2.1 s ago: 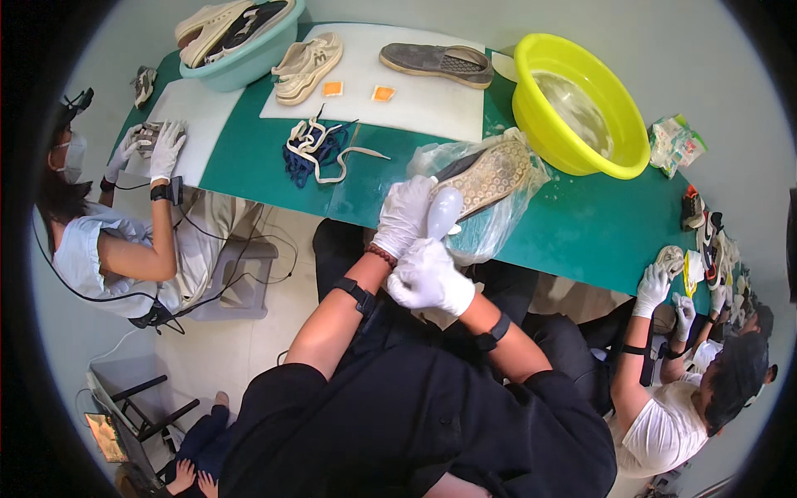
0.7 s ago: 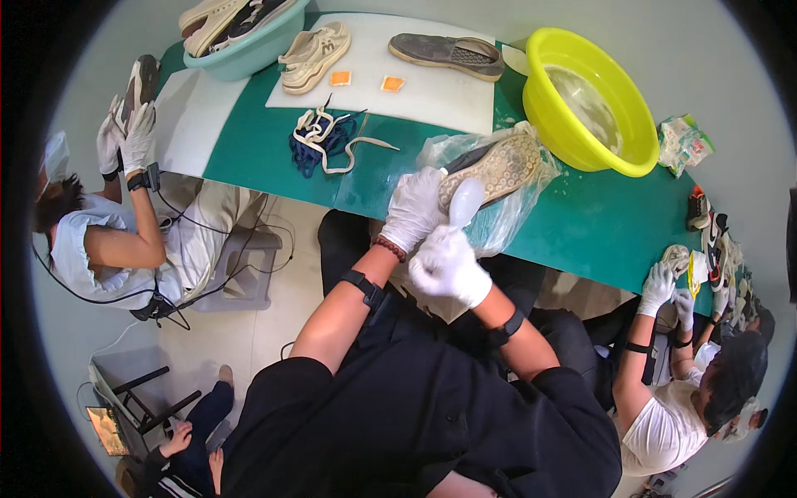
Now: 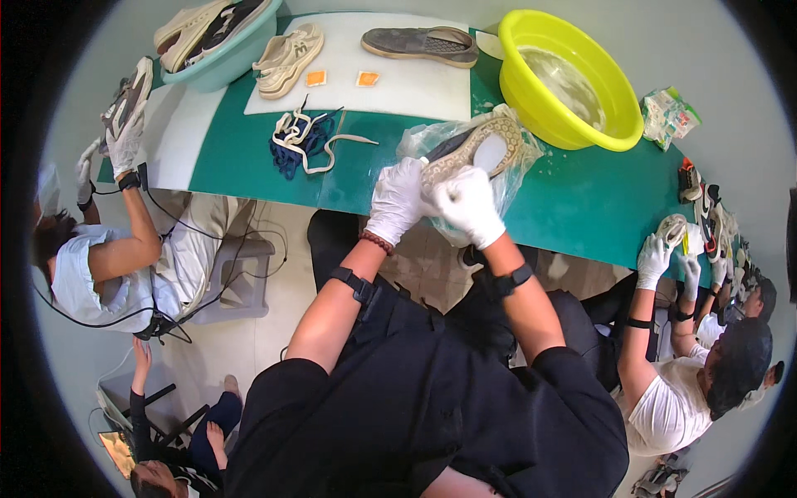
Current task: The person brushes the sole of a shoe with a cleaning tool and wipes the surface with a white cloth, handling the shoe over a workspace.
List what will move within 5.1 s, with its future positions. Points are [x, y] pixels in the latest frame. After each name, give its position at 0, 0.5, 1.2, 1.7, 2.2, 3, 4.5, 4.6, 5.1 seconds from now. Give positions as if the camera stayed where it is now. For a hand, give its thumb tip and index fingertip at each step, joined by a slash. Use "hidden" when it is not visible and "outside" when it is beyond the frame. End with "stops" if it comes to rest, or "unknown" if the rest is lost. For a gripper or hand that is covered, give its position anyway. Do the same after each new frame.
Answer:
pale blue scrubbing brush: [486, 159] [474, 165] [474, 173] [493, 149] [502, 153] [466, 182] [456, 164] [455, 165] [427, 192]
left hand: [437, 196]/[422, 166] [432, 193]/[418, 164] [440, 205]/[423, 162] [446, 208]/[427, 162] [444, 206]/[425, 162] [436, 201]/[421, 163] [426, 182]/[419, 164] [427, 185]/[418, 166] [432, 186]/[424, 171]
right hand: [436, 189]/[450, 205] [424, 200]/[439, 215] [435, 216]/[452, 229] [447, 181]/[462, 195] [443, 176]/[457, 194] [419, 220]/[435, 233] [415, 208]/[435, 222] [406, 210]/[425, 222] [383, 255]/[405, 259]

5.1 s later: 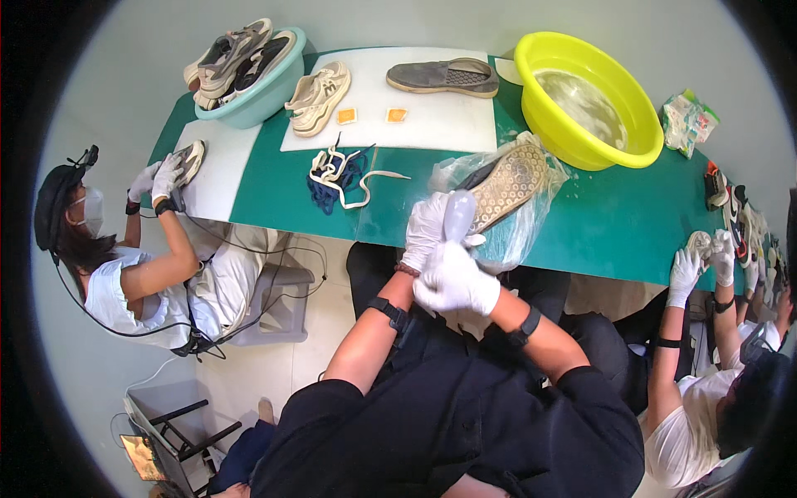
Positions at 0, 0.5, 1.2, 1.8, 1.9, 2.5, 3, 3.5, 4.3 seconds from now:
pale blue scrubbing brush: [457, 223] [477, 207] [499, 207] [503, 206] [503, 204] [486, 217] [516, 188] [526, 177] [541, 163]
left hand: [462, 216]/[454, 201] [454, 212]/[450, 195] [478, 238]/[452, 193] stops
right hand: [416, 285]/[438, 287] [439, 269]/[455, 268] [489, 253]/[498, 223] [513, 240]/[521, 206] [509, 230]/[515, 199] [499, 239]/[490, 225] [529, 209]/[528, 195] [541, 190]/[541, 196] [551, 182]/[552, 187]

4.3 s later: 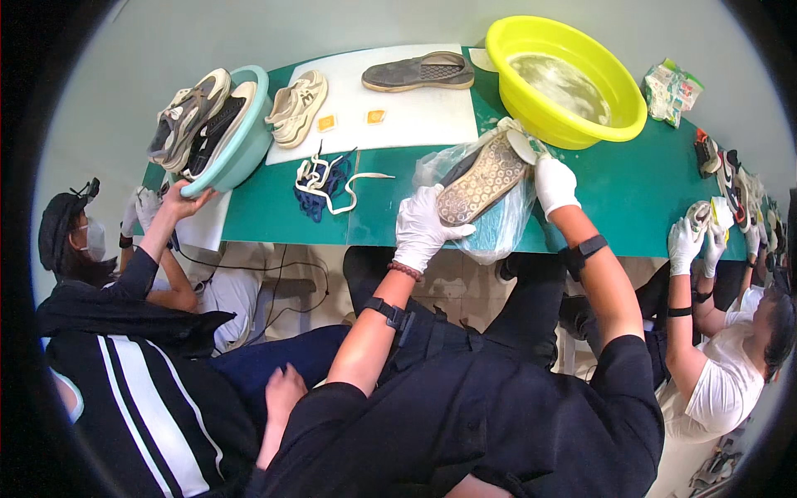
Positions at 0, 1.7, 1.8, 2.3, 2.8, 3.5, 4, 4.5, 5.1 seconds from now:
pale blue scrubbing brush: [524, 149] [462, 210] [523, 156] [535, 149] [542, 150] [460, 216] [460, 212] [462, 210] [517, 160]
right hand: [537, 167]/[538, 172] [495, 211]/[496, 212] [537, 172]/[538, 176] [545, 165]/[545, 170] [553, 167]/[552, 170] [484, 228]/[486, 230] [485, 222]/[487, 224] [489, 213]/[491, 217] [536, 175]/[536, 180]

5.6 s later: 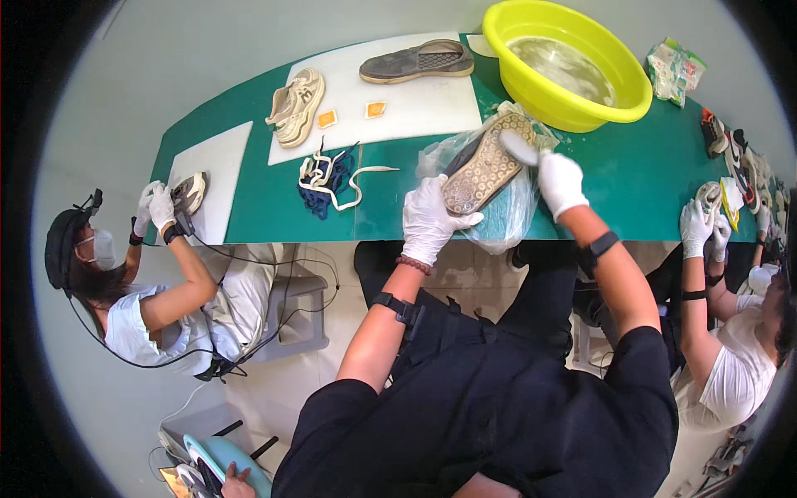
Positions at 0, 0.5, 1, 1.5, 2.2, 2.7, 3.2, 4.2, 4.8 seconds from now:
pale blue scrubbing brush: [523, 149] [472, 191] [462, 203] [461, 203] [460, 195] [458, 195] [503, 134] [519, 132] [513, 136]
left hand: [478, 219]/[442, 180] [477, 216]/[446, 183] [469, 211]/[448, 184] [465, 205]/[445, 179] [470, 201]/[447, 175] [470, 204]/[446, 176] [475, 207]/[444, 176] stops
right hand: [543, 161]/[543, 165] [493, 206]/[496, 206] [484, 219]/[486, 219] [475, 226]/[473, 195] [473, 212]/[464, 192] [469, 216]/[462, 193] [509, 147]/[505, 134] [520, 141]/[518, 129] [515, 145]/[514, 129]

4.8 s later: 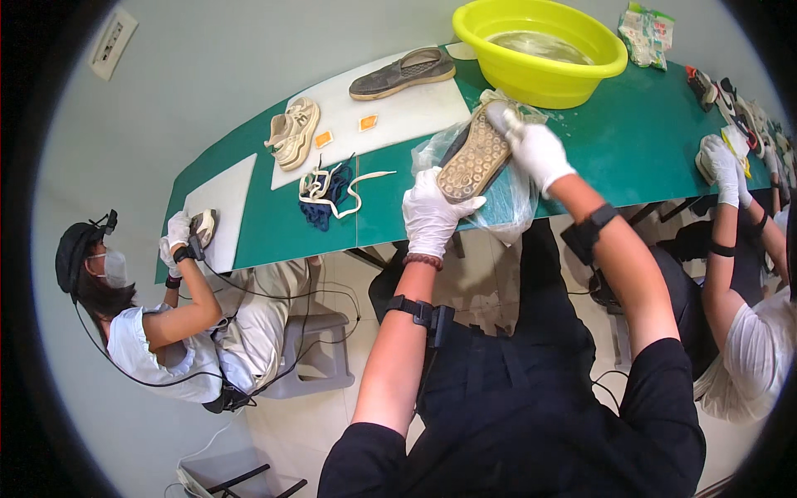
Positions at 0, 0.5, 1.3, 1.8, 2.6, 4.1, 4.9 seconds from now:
pale blue scrubbing brush: [504, 122] [509, 108] [458, 191] [478, 176] [496, 131] [477, 175] [470, 193]
right hand: [508, 130]/[504, 116] [515, 116]/[513, 103] [477, 212]/[460, 184] [493, 194]/[486, 170] [499, 141]/[499, 132] [495, 192]/[484, 170] [494, 204]/[475, 185]

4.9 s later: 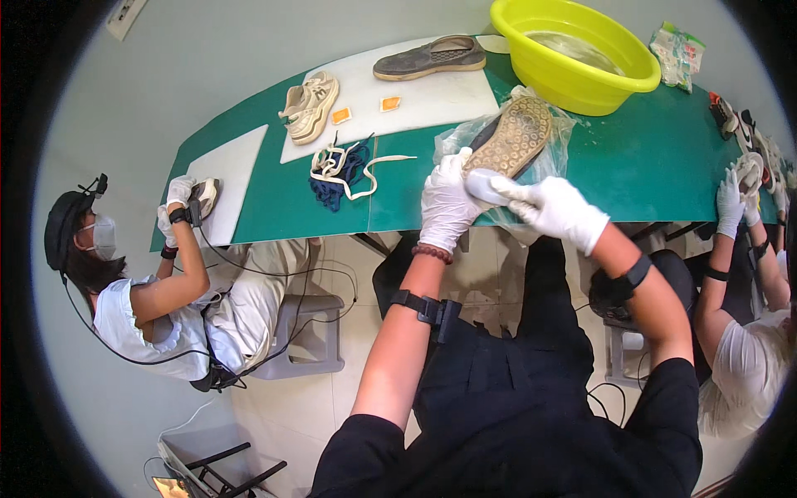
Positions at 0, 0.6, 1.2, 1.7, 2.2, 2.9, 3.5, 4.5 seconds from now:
pale blue scrubbing brush: [491, 188] [484, 189] [479, 182] [492, 176] [510, 146] [529, 127] [484, 182] [522, 131]
right hand: [514, 203]/[496, 181] [514, 198]/[499, 174] [497, 202]/[485, 180] [505, 197]/[498, 176] [519, 163]/[516, 143] [533, 131]/[536, 132] [499, 197]/[493, 173] [523, 150]/[523, 140]

